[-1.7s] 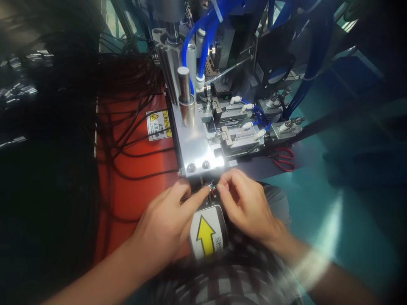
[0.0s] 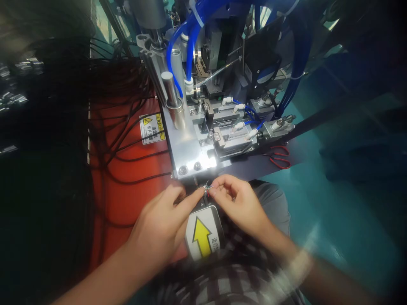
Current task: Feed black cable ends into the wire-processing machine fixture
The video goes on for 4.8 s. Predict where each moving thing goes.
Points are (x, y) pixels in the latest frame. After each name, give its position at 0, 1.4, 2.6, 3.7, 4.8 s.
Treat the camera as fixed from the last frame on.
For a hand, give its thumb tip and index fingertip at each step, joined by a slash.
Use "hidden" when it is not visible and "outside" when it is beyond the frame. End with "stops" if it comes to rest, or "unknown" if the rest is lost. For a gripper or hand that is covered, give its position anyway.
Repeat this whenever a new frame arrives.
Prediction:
right hand: (210, 191)/(212, 194) (211, 187)/(214, 196) (217, 189)/(215, 186) (218, 190)/(215, 194) (215, 185)/(215, 193)

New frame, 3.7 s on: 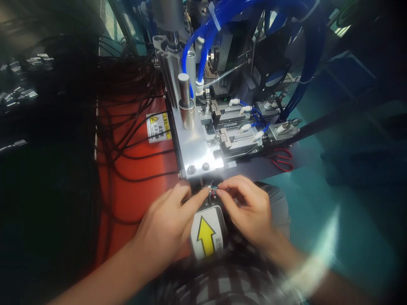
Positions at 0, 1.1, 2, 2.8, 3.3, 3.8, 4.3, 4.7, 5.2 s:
left hand: (193, 203)/(208, 189) (194, 204)/(207, 189) (193, 204)/(206, 188) (193, 203)/(206, 189) (193, 202)/(206, 189) (190, 205)/(206, 189) (192, 206)/(207, 191) (191, 204)/(207, 190) (184, 205)/(206, 191)
right hand: (224, 190)/(220, 194) (220, 185)/(220, 193) (220, 190)/(221, 197) (220, 182)/(217, 187) (216, 184)/(216, 189) (215, 188)/(217, 199) (221, 193)/(219, 202) (217, 188)/(219, 194) (214, 184)/(216, 191)

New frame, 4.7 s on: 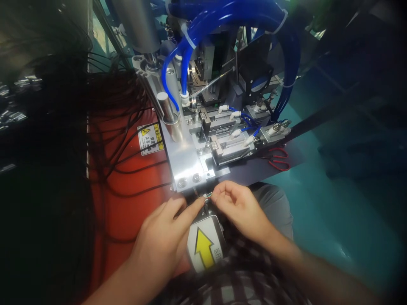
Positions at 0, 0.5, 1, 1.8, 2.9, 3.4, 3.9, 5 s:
black cable with colored wire ends: (207, 198) (206, 196) (207, 196) (207, 197) (206, 197) (206, 198) (206, 197) (193, 205)
left hand: (187, 216)/(202, 200) (180, 218)/(201, 201) (179, 219)/(201, 201) (179, 218)/(201, 200) (180, 220)/(202, 201) (183, 223)/(202, 200) (179, 219)/(201, 200) (170, 220)/(187, 212)
right hand: (212, 197)/(215, 203) (209, 193)/(212, 200) (212, 190)/(214, 202) (210, 196)/(211, 200) (208, 196)/(213, 200) (211, 198)/(218, 203) (207, 189)/(215, 200) (209, 193)/(215, 201)

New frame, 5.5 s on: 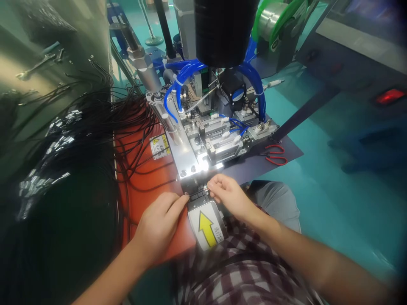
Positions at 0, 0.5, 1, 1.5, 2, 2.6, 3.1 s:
black cable with colored wire ends: (193, 194) (189, 197) (184, 200) (182, 201) (179, 201) (184, 200) (183, 200)
left hand: (178, 205)/(187, 197) (170, 211)/(180, 200) (146, 218)/(168, 206) (151, 217)/(168, 208) stops
right hand: (207, 182)/(213, 191) (206, 184)/(213, 190) (206, 184)/(213, 190) (216, 189)/(208, 186) (219, 193)/(205, 192) (216, 178)/(214, 188) (212, 181)/(220, 193)

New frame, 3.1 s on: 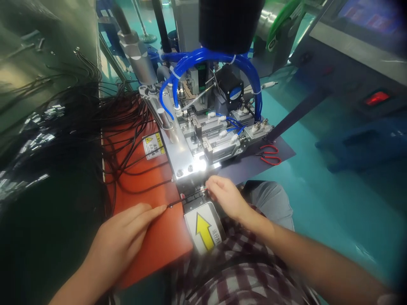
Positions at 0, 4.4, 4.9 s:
left hand: (146, 224)/(162, 212) outside unknown

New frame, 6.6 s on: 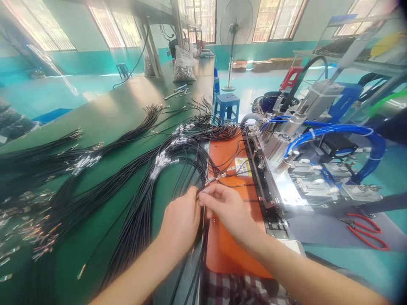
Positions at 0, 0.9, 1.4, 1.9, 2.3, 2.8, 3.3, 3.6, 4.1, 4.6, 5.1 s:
small bunch of black cables with metal plugs: (202, 191) (189, 151) (217, 105) hidden hidden hidden hidden hidden hidden hidden hidden
black cable with stripped end: hidden hidden hidden hidden (246, 231) (256, 247) (273, 251) (277, 252) (312, 265) (313, 251) (298, 234)
left hand: (197, 198)/(197, 208) (195, 164)/(191, 175) (224, 88)/(220, 90) unknown
right hand: (198, 193)/(204, 201) (273, 250)/(263, 283) unknown

